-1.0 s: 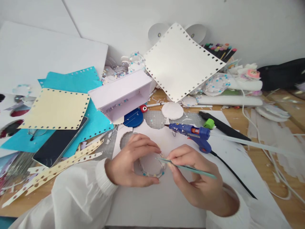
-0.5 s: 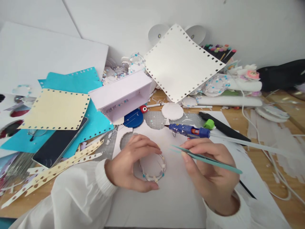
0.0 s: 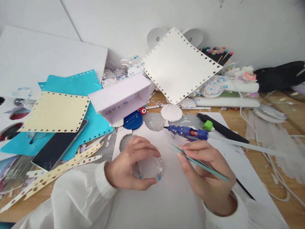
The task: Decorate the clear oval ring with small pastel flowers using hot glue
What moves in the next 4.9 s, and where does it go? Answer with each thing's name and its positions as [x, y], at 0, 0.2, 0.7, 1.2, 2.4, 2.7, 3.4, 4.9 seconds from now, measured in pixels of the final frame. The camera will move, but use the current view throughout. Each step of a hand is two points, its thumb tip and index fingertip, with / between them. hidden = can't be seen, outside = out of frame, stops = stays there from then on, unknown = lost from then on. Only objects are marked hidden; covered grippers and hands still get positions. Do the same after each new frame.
clear wire ring with pastel flowers: [150, 168] [150, 169] [152, 179] stops
teal tweezers: [200, 164] [197, 162] [179, 160] [187, 164] [185, 168] [184, 169] [184, 167] [143, 168]
tiny cream flower: hidden hidden hidden hidden [154, 152] [154, 152] [153, 151] [135, 135]
left hand: [156, 182]/[164, 157] [155, 188]/[165, 157] [140, 147]/[156, 149] [150, 149]/[154, 146] [152, 154]/[156, 155] [153, 155]/[156, 155] [151, 151]/[154, 153] [141, 147]/[146, 160]
right hand: [181, 156]/[186, 156] [181, 155]/[182, 158] [173, 155]/[171, 162] [179, 159]/[176, 164] [177, 165]/[176, 168] [176, 164]/[174, 168] [175, 163]/[174, 166] [182, 183]/[164, 180]

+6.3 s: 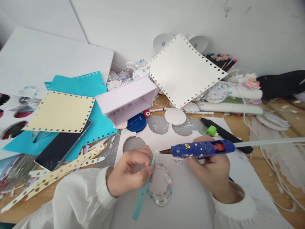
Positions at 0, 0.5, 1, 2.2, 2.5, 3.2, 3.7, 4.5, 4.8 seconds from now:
clear wire ring with pastel flowers: [160, 185] [160, 185] [160, 185] [160, 185] [160, 185] [160, 185] [158, 175] [158, 172] [156, 173]
teal tweezers: [144, 187] [145, 188] [145, 187] [145, 180] [152, 172] [206, 161] [203, 166] [198, 166] [196, 166]
blue hot glue gun: [202, 149] [200, 150] [200, 149] [200, 139] stops
tiny cream flower: [157, 152] [157, 152] [157, 152] [148, 144] [145, 139] [166, 146] [165, 170] [162, 169] [162, 169]
left hand: [157, 166]/[144, 183] [158, 167]/[145, 183] [155, 167]/[144, 182] [151, 156]/[152, 174] [150, 150]/[154, 165] [158, 165]/[156, 168] [156, 157]/[143, 170] [153, 158]/[142, 169] [152, 157]/[141, 168]
right hand: [187, 151]/[193, 148] [187, 150]/[191, 149] [186, 150]/[191, 151] [215, 170]/[222, 157] [189, 182]/[175, 184] [191, 156]/[199, 156] [192, 165]/[199, 165] [187, 168]/[191, 167] [184, 166]/[189, 166]

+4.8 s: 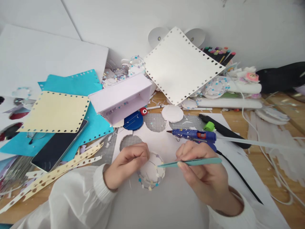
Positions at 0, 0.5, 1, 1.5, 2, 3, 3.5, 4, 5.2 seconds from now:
clear wire ring with pastel flowers: [151, 171] [149, 172] [149, 171] [149, 171] [151, 173] [152, 173] [148, 177] [151, 174] [150, 173]
teal tweezers: [191, 163] [183, 157] [182, 158] [183, 157] [185, 159] [187, 161] [200, 157] [186, 162] [185, 162]
right hand: [179, 163]/[183, 164] [176, 158]/[179, 157] [174, 160]/[177, 159] [175, 157]/[181, 159] [178, 158]/[184, 162] [180, 161]/[184, 162] [191, 153]/[196, 154] [178, 163]/[180, 161] [176, 161]/[179, 161]

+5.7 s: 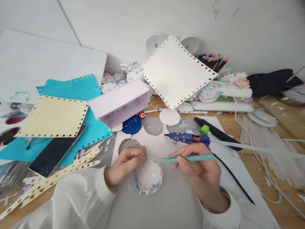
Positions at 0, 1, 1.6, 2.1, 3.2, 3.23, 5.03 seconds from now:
clear wire ring with pastel flowers: [149, 176] [145, 186] [144, 189] stops
teal tweezers: [187, 159] [180, 156] [171, 162] [183, 161] [181, 163] [181, 163] [131, 170]
tiny pale white flower: hidden hidden hidden [152, 156] [152, 158] [152, 158] [137, 140]
left hand: [147, 155]/[134, 166] [151, 170]/[140, 180] [138, 147]/[144, 155] [145, 155]/[150, 157] [149, 158]/[153, 159] [149, 158]/[153, 159] [138, 148]/[136, 162]
right hand: [180, 157]/[183, 158] [174, 155]/[175, 157] [168, 164]/[165, 164] [177, 163]/[181, 163] [175, 164]/[179, 164] [175, 164]/[179, 164] unknown

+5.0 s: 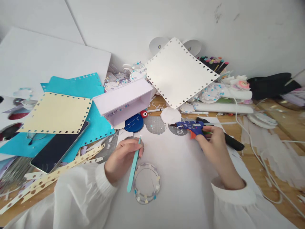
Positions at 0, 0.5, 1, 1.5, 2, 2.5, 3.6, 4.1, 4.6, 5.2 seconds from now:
clear wire ring with pastel flowers: [147, 183] [147, 183] [147, 183] [147, 183] [147, 183] [147, 183] [147, 183] [147, 183] [147, 183] [162, 178]
teal tweezers: [134, 165] [136, 170] [137, 176] [136, 176] [136, 176] [136, 176] [139, 174] [146, 173] [150, 173] [156, 166]
blue hot glue gun: hidden [196, 123] [194, 146] [191, 146] [190, 146] [193, 143] [187, 138] stops
tiny pale white flower: [141, 137] [145, 142] [151, 150] [151, 150] [151, 150] [151, 150] [149, 146] [150, 142] [161, 142] [168, 141]
left hand: [142, 144]/[139, 158] [146, 151]/[142, 166] [151, 160]/[142, 174] [151, 162]/[140, 175] [150, 161]/[141, 174] [151, 161]/[141, 174] [150, 156]/[147, 170] [152, 152]/[144, 168] [150, 149]/[151, 169] [149, 158]/[161, 158]

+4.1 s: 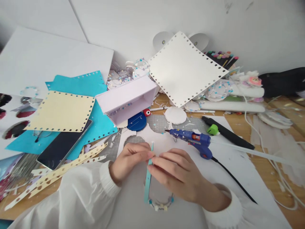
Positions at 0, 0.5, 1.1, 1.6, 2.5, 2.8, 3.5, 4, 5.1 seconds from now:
clear wire ring with pastel flowers: [160, 193] [160, 193] [166, 179] [164, 175] [152, 171] stops
teal tweezers: [149, 173] [154, 174] [159, 166] [167, 168] [189, 160] [189, 160] [190, 161] [193, 164] [188, 164]
tiny pale white flower: [153, 142] [165, 142] [172, 140] [175, 142] [158, 164] [158, 165] [158, 164] hidden hidden
left hand: [155, 152]/[148, 168] [153, 149]/[154, 170] [153, 158]/[165, 158] [156, 170]/[151, 175] [151, 152]/[136, 165] [152, 152]/[137, 164] [152, 152]/[137, 164] [153, 153]/[137, 165] [155, 155]/[137, 164]
right hand: [157, 169]/[150, 168] [167, 173]/[158, 174] [173, 163]/[163, 161] [176, 160]/[169, 159] [178, 160]/[187, 157] [178, 162]/[187, 159] [178, 162]/[186, 159] [181, 163]/[187, 163] [176, 165]/[184, 162]

